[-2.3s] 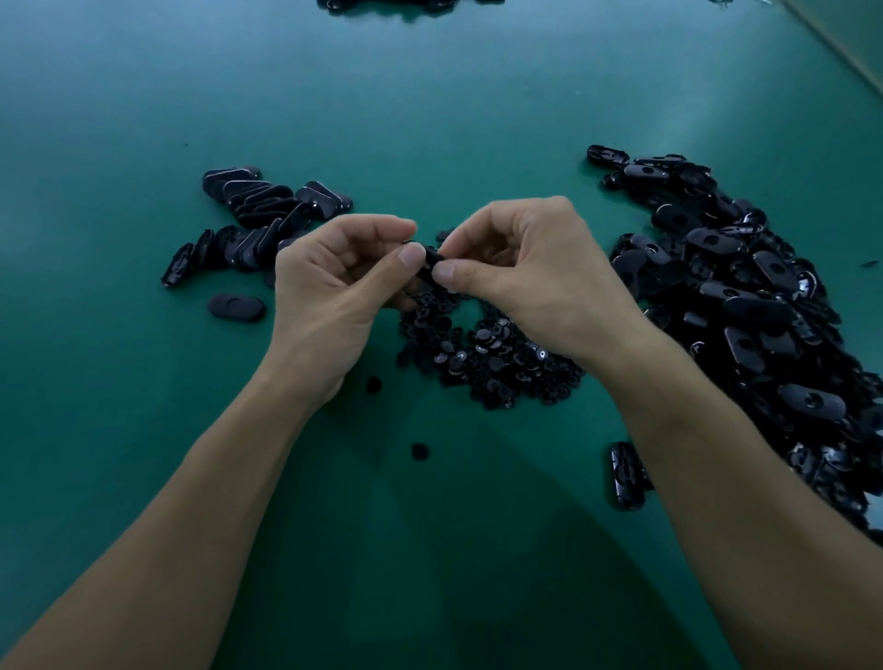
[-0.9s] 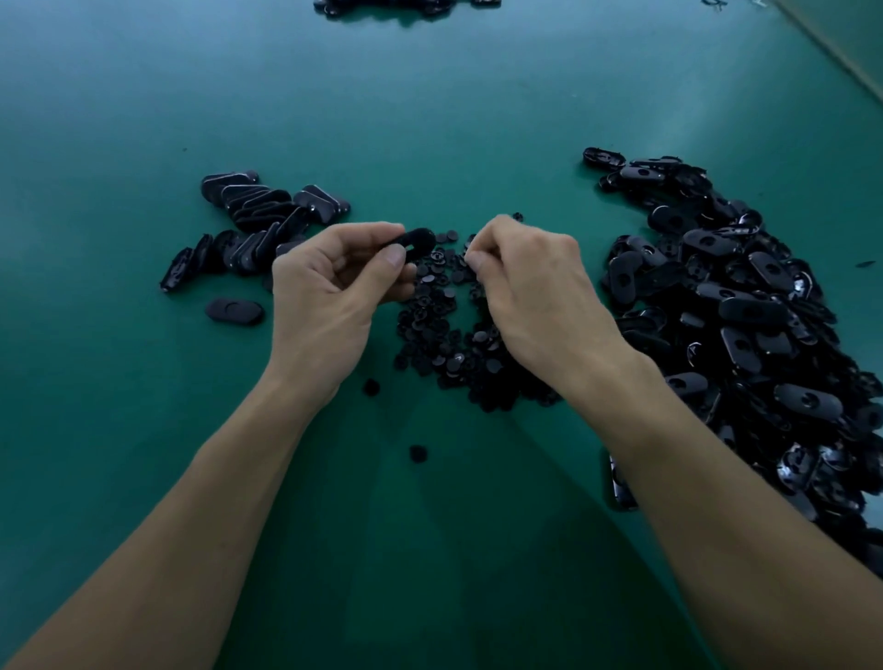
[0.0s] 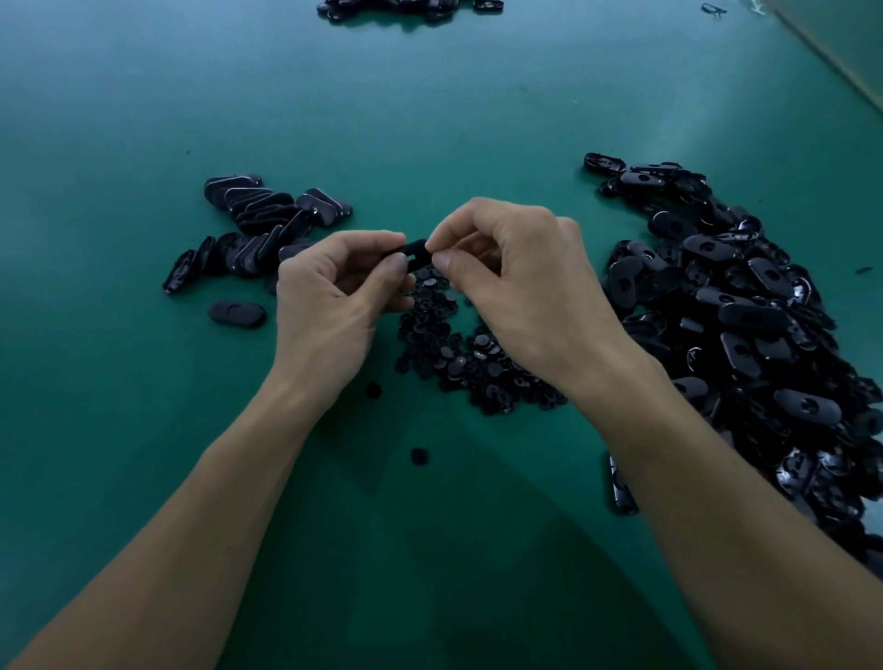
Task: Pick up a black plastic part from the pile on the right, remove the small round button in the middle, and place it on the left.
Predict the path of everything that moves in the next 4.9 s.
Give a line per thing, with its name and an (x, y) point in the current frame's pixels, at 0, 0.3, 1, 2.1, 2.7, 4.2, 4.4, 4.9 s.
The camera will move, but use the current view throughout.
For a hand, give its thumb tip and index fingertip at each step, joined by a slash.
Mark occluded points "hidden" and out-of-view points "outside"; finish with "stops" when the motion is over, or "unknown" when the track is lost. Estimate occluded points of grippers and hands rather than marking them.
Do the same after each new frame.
black oval plastic part: (413, 256) (417, 258) (419, 263) (400, 264) (422, 271) (341, 258) (334, 263) (317, 258)
left hand: (402, 259)/(404, 243) (406, 262)/(407, 246) (421, 269)/(423, 247) (418, 269)/(417, 248) (435, 284)/(426, 257) (352, 242)/(349, 233) (344, 249)/(338, 245) (332, 248)/(322, 223)
right hand: (443, 250)/(431, 252) (443, 250)/(431, 246) (444, 259)/(426, 258) (424, 257)/(402, 244) (444, 274)/(438, 270) (587, 264)/(585, 222) (602, 261)/(592, 233) (619, 251)/(592, 221)

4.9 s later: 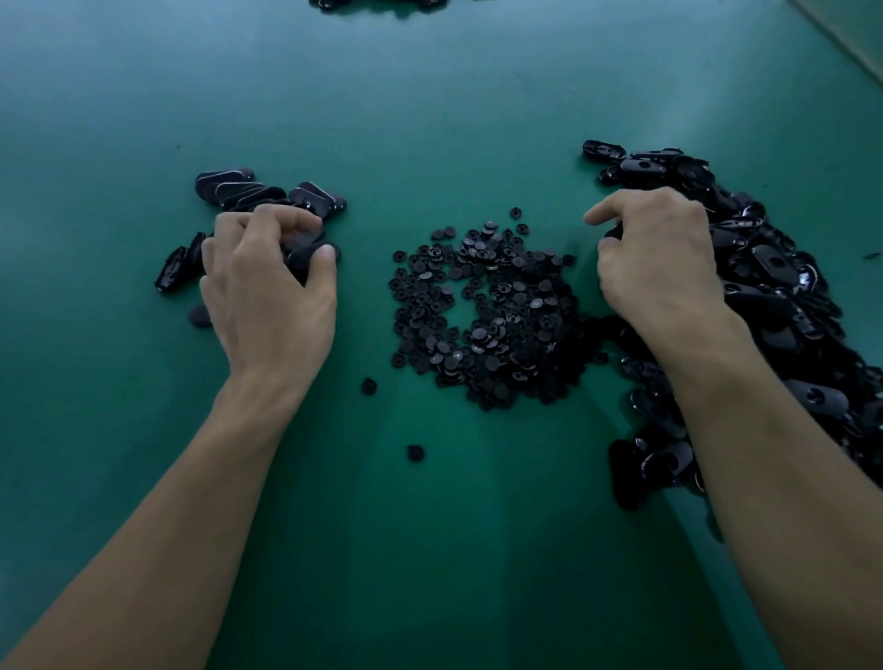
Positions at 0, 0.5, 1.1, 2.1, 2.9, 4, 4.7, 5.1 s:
black oval plastic part: (309, 253) (298, 236) stops
black oval plastic part: hidden hidden (531, 214) (417, 246) (408, 239) (406, 243) (414, 249) (416, 259)
left hand: (326, 243)/(315, 217) (387, 262)/(388, 261) (435, 264)/(421, 251) (409, 240)/(396, 236) (397, 240)/(380, 219) (395, 242)/(388, 234) (405, 258)/(396, 241) (422, 272)/(412, 253)
right hand: (619, 241)/(592, 210) (621, 241)/(597, 207) (496, 216)/(481, 188) (434, 232)/(441, 257) (453, 305)/(448, 302) (460, 267)/(470, 288) (442, 256)/(436, 253) (445, 256)/(429, 253)

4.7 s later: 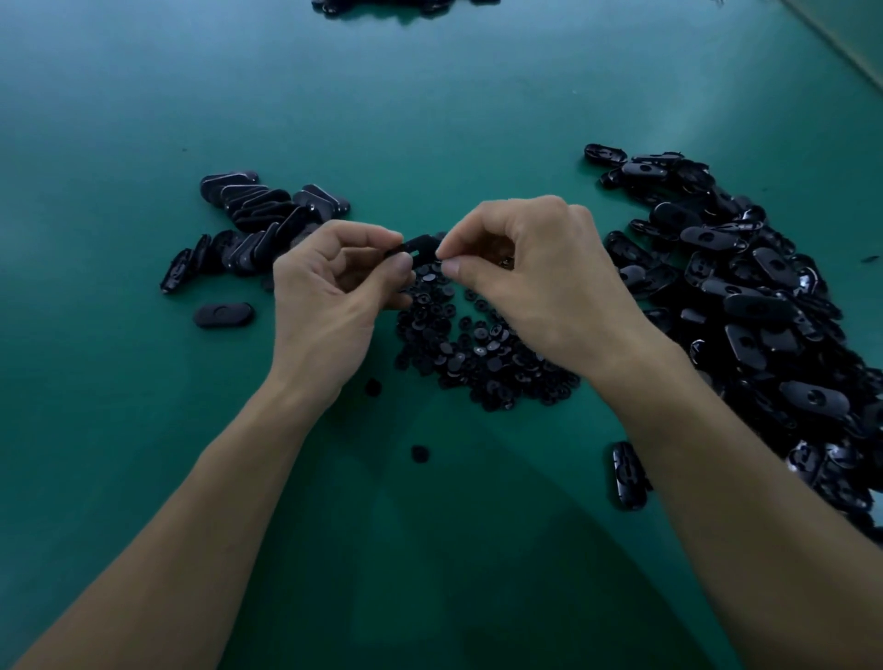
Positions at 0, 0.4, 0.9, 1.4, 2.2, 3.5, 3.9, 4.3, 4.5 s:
left hand: (408, 260)/(400, 244) (425, 274)/(416, 255) (416, 265)/(406, 250) (419, 268)/(409, 253) (406, 257)/(398, 249) (424, 265)/(406, 251) (424, 266)/(408, 249) (423, 270)/(419, 243) (425, 275)/(420, 247)
right hand: (446, 258)/(440, 255) (449, 258)/(433, 255) (449, 237)/(435, 233) (447, 243)/(427, 250) (437, 301)/(441, 299) (421, 261)/(411, 249) (438, 246)/(420, 239) (442, 255)/(424, 252) (442, 254)/(418, 248)

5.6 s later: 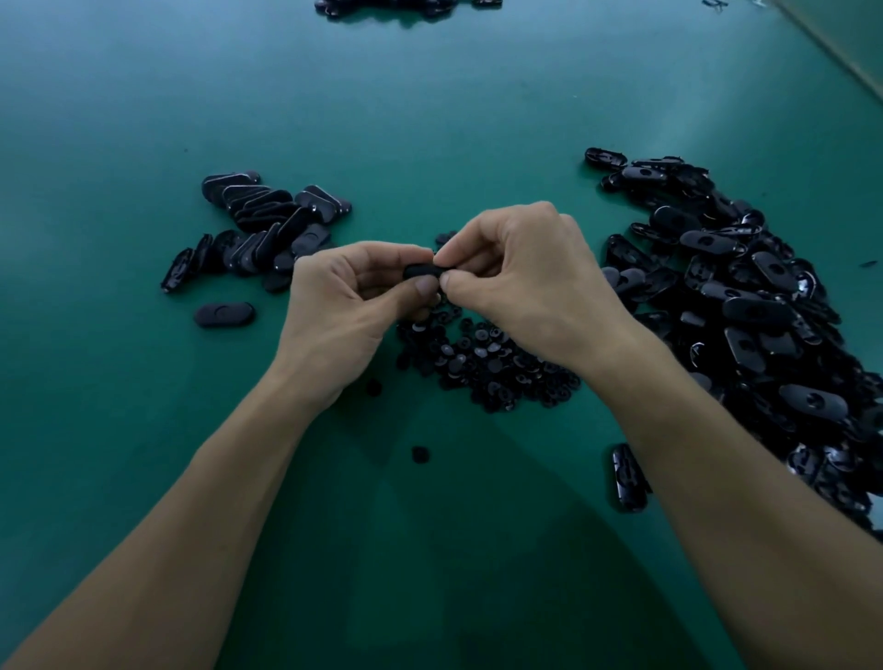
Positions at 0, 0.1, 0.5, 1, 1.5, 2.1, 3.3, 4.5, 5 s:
black oval plastic part: (424, 271) (424, 272) (422, 272) (310, 259) (311, 256) (307, 235) stops
black oval plastic part: hidden hidden hidden hidden hidden (433, 241) (417, 255) stops
left hand: (433, 286)/(430, 259) (433, 288)/(430, 259) (434, 282)/(426, 260) (331, 225)/(329, 219) (337, 233)/(322, 226) (432, 267)/(428, 241) (399, 250)/(403, 236) (416, 269)/(406, 258) (418, 271)/(409, 258)
right hand: (449, 276)/(436, 267) (445, 277)/(434, 269) (453, 272)/(434, 264) (601, 245)/(594, 216) (623, 229)/(594, 209) (431, 241)/(433, 208) (457, 292)/(452, 292) (426, 255)/(409, 242) (439, 252)/(428, 253)

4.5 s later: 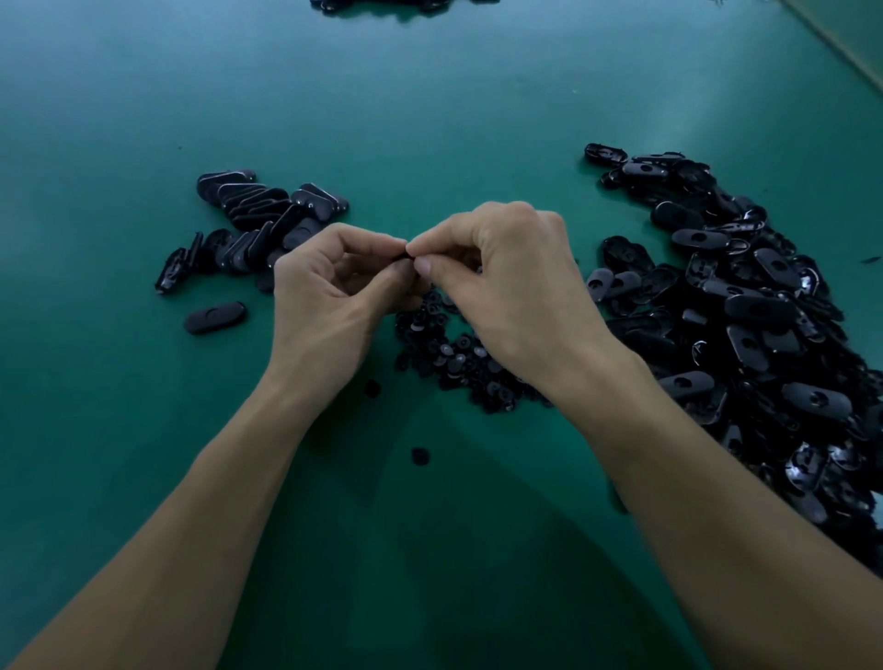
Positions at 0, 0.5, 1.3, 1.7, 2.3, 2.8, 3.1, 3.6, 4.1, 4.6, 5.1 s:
black oval plastic part: (406, 257) (411, 258) (407, 251) (407, 257) (389, 257) (419, 262) (424, 267) (422, 273) (311, 253) (310, 256) (304, 264)
left hand: (413, 268)/(402, 257) (415, 270)/(406, 257) (409, 265)/(403, 247) (411, 271)/(406, 252) (405, 258)/(395, 242) (422, 275)/(413, 252) (426, 282)/(420, 258) (423, 281)/(413, 266) (328, 221)/(322, 212) (323, 245)/(307, 221) (335, 234)/(332, 232)
right hand: (423, 253)/(406, 241) (436, 250)/(425, 251) (436, 251)/(425, 252) (432, 250)/(416, 246) (421, 259)/(405, 245) (438, 268)/(430, 265) (429, 275)/(435, 275) (444, 278)/(434, 277) (572, 242)/(576, 208) (552, 235)/(579, 232) (600, 232)/(596, 219)

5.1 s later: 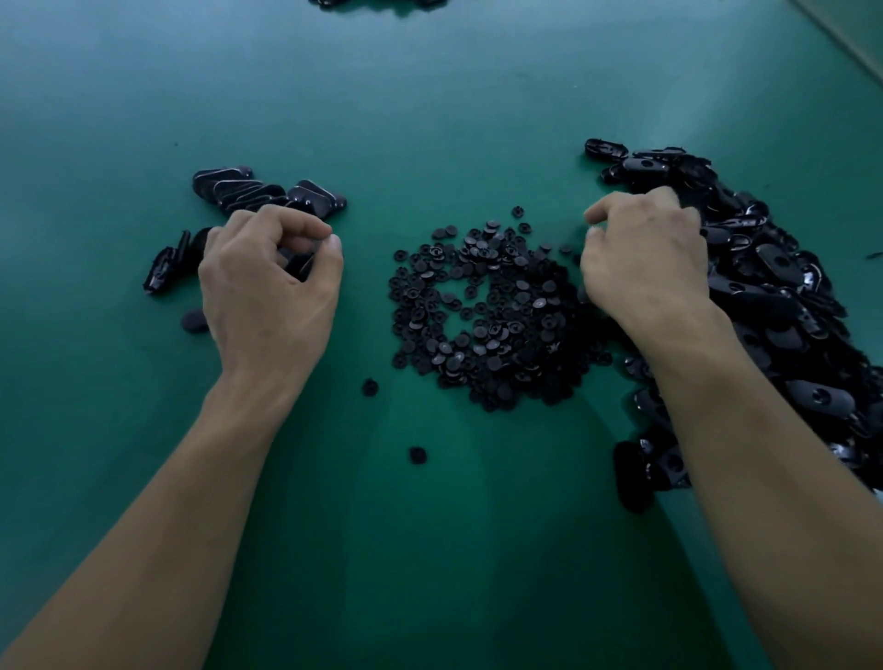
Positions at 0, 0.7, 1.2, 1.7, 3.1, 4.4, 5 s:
black oval plastic part: (299, 261) (295, 243) (292, 230) stops
black oval plastic part: hidden hidden (566, 208) (419, 257) (400, 247) (408, 253) (413, 248)
left hand: (331, 231)/(328, 229) (363, 241)/(360, 242) (394, 245)/(389, 246) (397, 234)/(428, 253) (397, 253)/(396, 232) (389, 241)/(402, 228) (390, 244)/(401, 225)
right hand: (600, 228)/(595, 215) (606, 244)/(581, 218) (570, 164)/(566, 146) (419, 223)/(414, 229) (445, 289)/(455, 257) (467, 259)/(458, 264) (447, 225)/(437, 222)

